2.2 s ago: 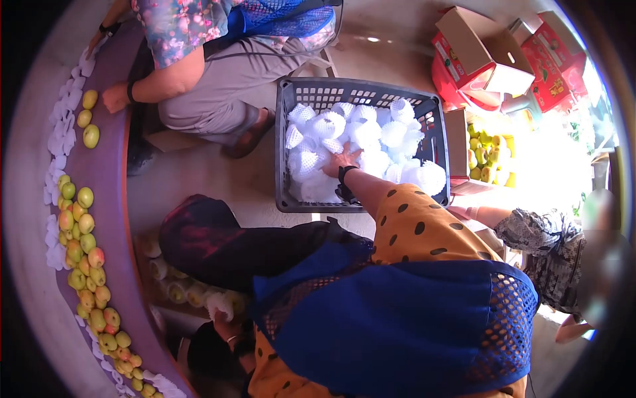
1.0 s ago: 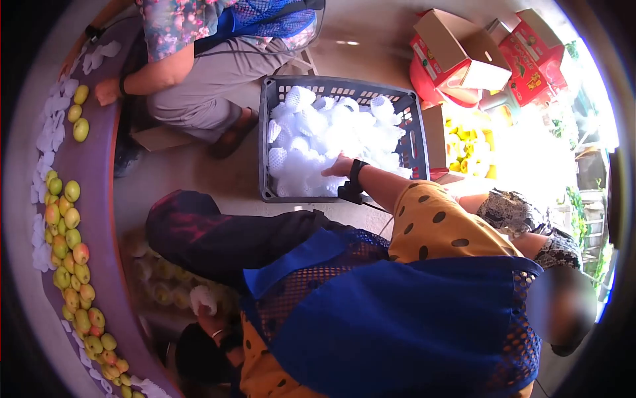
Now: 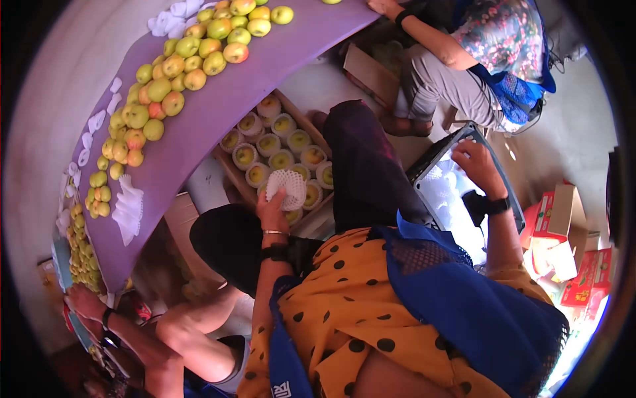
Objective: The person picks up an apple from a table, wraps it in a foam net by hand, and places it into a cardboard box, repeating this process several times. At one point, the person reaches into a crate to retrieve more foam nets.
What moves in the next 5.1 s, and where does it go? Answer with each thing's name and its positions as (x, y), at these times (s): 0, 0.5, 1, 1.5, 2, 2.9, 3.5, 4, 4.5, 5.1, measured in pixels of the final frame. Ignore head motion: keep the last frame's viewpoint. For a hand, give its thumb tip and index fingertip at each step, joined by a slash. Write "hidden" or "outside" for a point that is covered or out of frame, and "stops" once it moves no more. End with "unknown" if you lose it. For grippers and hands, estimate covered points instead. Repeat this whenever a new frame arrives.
white foam net: (286, 188) (271, 204) (274, 193) (271, 187) (276, 183) (267, 192) (266, 192) hidden hidden (272, 175)
left hand: (282, 189)/(275, 181) (266, 204)/(261, 196) (268, 194)/(265, 191) (257, 197)/(254, 202) (277, 189)/(270, 189) (250, 186)/(256, 178) (256, 184)/(251, 182) (247, 180)/(261, 196) (247, 184)/(262, 200) (255, 181)/(255, 174)
right hand: (454, 157)/(456, 156) (272, 198)/(272, 189) (273, 183)/(268, 174) (272, 166)/(274, 160) (273, 171)/(272, 161) (277, 175)/(269, 166) (282, 212)/(280, 204) (279, 209)/(282, 201) (274, 207)/(276, 203) (275, 189)/(275, 185)

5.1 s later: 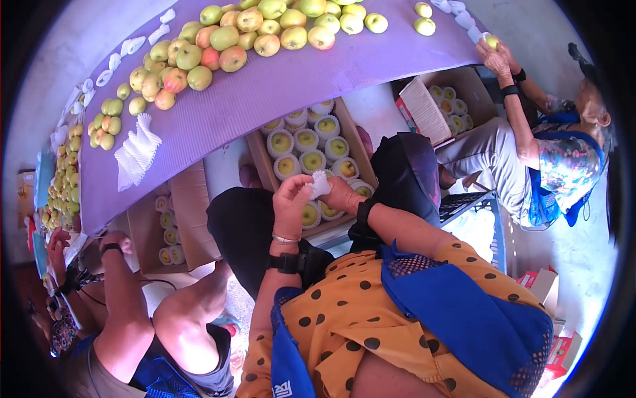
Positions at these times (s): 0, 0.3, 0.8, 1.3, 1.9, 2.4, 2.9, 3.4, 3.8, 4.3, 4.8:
white foam net: (320, 184) (319, 187) (305, 181) (301, 179) (292, 178) (307, 185) (316, 171) (317, 177) (316, 180) (313, 173) (320, 174)
yellow apple with red blush: (321, 38) (321, 38) (321, 38) (317, 47) (324, 102) (323, 177) (327, 172) (319, 184) (315, 179) stops
left hand: (308, 188)/(310, 180) (314, 194)/(310, 189) (286, 180)/(286, 180) (284, 179)/(285, 180) (289, 177)/(285, 180) (311, 180)/(307, 181) (310, 184)/(305, 185) (323, 187)/(312, 179) (310, 182)/(304, 175) stops
right hand: (312, 195)/(312, 190) (316, 198)/(318, 194) (329, 80)/(336, 67) (314, 38)/(325, 28) (328, 108)/(317, 97) (331, 177)/(319, 178) (327, 183)/(330, 158) (333, 195)/(321, 172) (332, 177)/(330, 161) (334, 175)/(323, 170) (337, 156)/(345, 151)

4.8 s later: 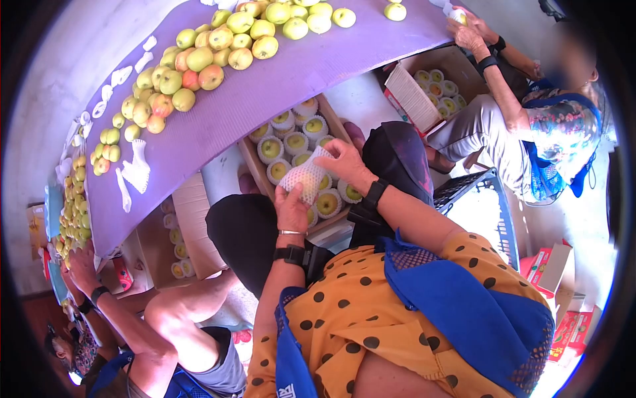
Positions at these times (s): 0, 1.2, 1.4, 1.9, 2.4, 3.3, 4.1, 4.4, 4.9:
white foam net: (305, 176) (297, 175) (294, 175) (299, 182) (313, 180) (293, 193) (307, 136) (305, 165) (289, 133)
yellow apple with red blush: (302, 182) (296, 178) (296, 176) (299, 180) (318, 181) (293, 188) (307, 133) (302, 163) (286, 132)
left hand: (297, 184)/(290, 176) (294, 184)/(286, 176) (286, 185)/(285, 171) (279, 185)/(289, 169) (301, 185)/(302, 166) (277, 188)/(289, 175) (255, 191)/(274, 187) (247, 196)/(263, 190) (249, 193)/(264, 187)
right hand: (319, 157)/(327, 150) (303, 190)/(297, 182) (304, 197)/(299, 193) (318, 167)/(320, 156) (321, 151)/(317, 161) (312, 181)/(308, 157) (307, 147)/(308, 126) (306, 173)/(308, 151) (287, 137)/(297, 124)

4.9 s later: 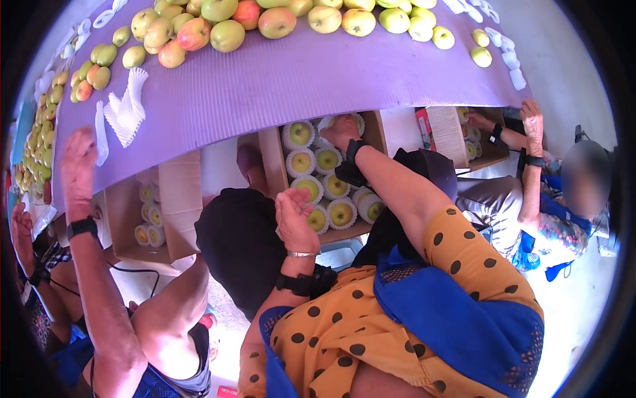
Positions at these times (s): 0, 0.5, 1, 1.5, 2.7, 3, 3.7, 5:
white foam net: (327, 125) (320, 128) (343, 129) (322, 165) (328, 165) (329, 187) (331, 189) (345, 196)
yellow apple with red blush: (329, 125) (322, 127) (345, 129) (324, 165) (330, 165) (331, 187) (333, 191) (347, 195)
left hand: (279, 194)/(295, 189) (286, 190)/(304, 189) (288, 190)/(305, 189) (288, 189)/(306, 189) (286, 190)/(304, 189) (283, 191)/(299, 190) (288, 189)/(303, 188) (307, 189)/(321, 193)
right hand: (325, 129)/(339, 118) (317, 132)/(330, 115) (343, 137)/(356, 120) (329, 175)/(327, 149) (334, 178)/(333, 152) (334, 198)/(330, 175) (331, 203)/(332, 177) (488, 268)/(485, 269)

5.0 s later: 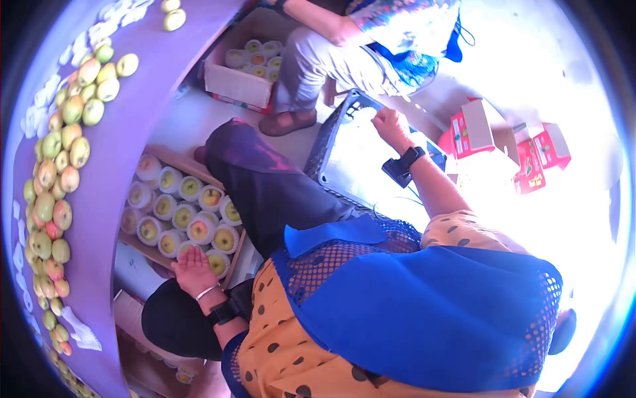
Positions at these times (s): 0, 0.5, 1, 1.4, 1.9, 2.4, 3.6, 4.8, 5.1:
white foam net: hidden hidden (319, 135) (177, 256) (184, 265) (192, 254) (185, 243) (201, 253) (188, 255)
left hand: (170, 263)/(183, 251) (175, 261)/(188, 252) (177, 258)/(185, 250) (179, 273)/(165, 262) (180, 265)/(173, 265) (189, 263)/(175, 258) (169, 272)/(168, 279) (184, 255)/(165, 255) (187, 254)/(174, 248)
right hand: (376, 118)/(377, 121) (374, 173)/(375, 168) (332, 130)/(322, 126) (180, 255)/(176, 247) (186, 261)/(180, 255) (193, 250)/(185, 245) (180, 208)/(183, 210) (183, 240)/(184, 236) (171, 229)/(163, 204)

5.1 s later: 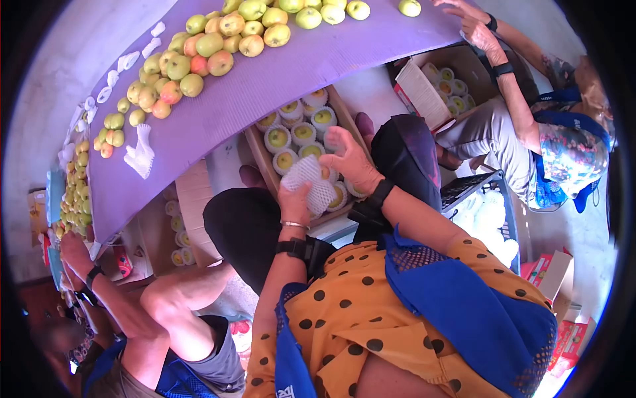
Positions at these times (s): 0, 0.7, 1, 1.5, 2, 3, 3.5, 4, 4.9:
white foam net: (308, 183) (301, 188) (304, 198) (305, 194) (305, 190) (310, 184) (305, 179) (298, 177) (298, 175)
green apple: (178, 67) (178, 67) (178, 67) (178, 67) (178, 67) (178, 67) (178, 67) (174, 69) (277, 136)
left hand: (310, 182)/(300, 169) (296, 177)/(295, 171) (285, 177)/(291, 182) (301, 189)/(308, 209) (247, 189)/(263, 195) (291, 181)/(289, 178) (294, 177)/(292, 173) (288, 174)/(287, 171) (288, 178)/(289, 178)
right hand: (323, 155)/(330, 132) (316, 212)/(313, 205) (309, 210)/(307, 202) (309, 212)/(311, 203) (309, 193)/(312, 186) (318, 136)/(322, 119) (194, 68)/(181, 54) (174, 83)/(174, 62) (276, 136)/(269, 128)

